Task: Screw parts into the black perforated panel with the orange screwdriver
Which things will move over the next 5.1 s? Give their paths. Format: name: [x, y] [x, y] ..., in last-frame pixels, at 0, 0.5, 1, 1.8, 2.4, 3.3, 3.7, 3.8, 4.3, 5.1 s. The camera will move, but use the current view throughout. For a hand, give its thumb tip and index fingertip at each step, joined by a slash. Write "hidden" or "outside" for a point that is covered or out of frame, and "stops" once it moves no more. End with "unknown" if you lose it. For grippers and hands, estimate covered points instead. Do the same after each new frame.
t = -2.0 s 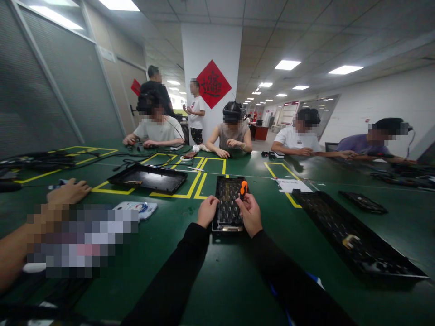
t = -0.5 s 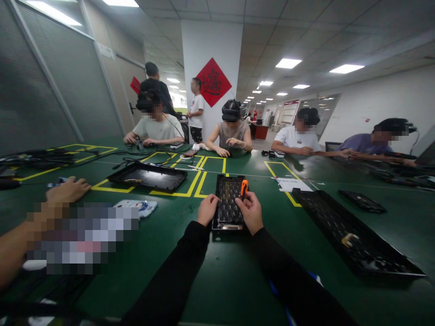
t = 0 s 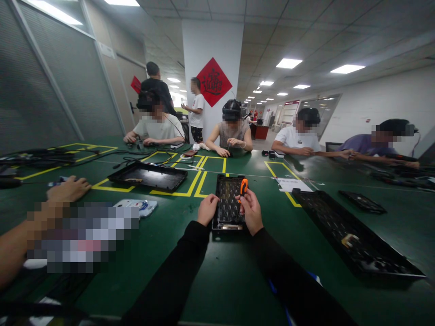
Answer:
orange and black screwdriver: [243, 189] [245, 190] [247, 190] [254, 194] [250, 193] [256, 191] [257, 191] [257, 191] [255, 192] [250, 192]
left hand: [217, 199]/[219, 202] [221, 196]/[223, 199] [235, 223]/[236, 218] [233, 209]/[233, 211] [230, 208]/[233, 209] [220, 200]/[217, 206] stops
right hand: [242, 198]/[244, 190] [243, 197]/[243, 190] [243, 197]/[243, 194] [247, 197]/[250, 197] [244, 198]/[246, 197] [251, 196]/[252, 195] [252, 196]/[252, 196] [252, 196]/[252, 196] [250, 196]/[251, 196] [246, 199]/[246, 194]

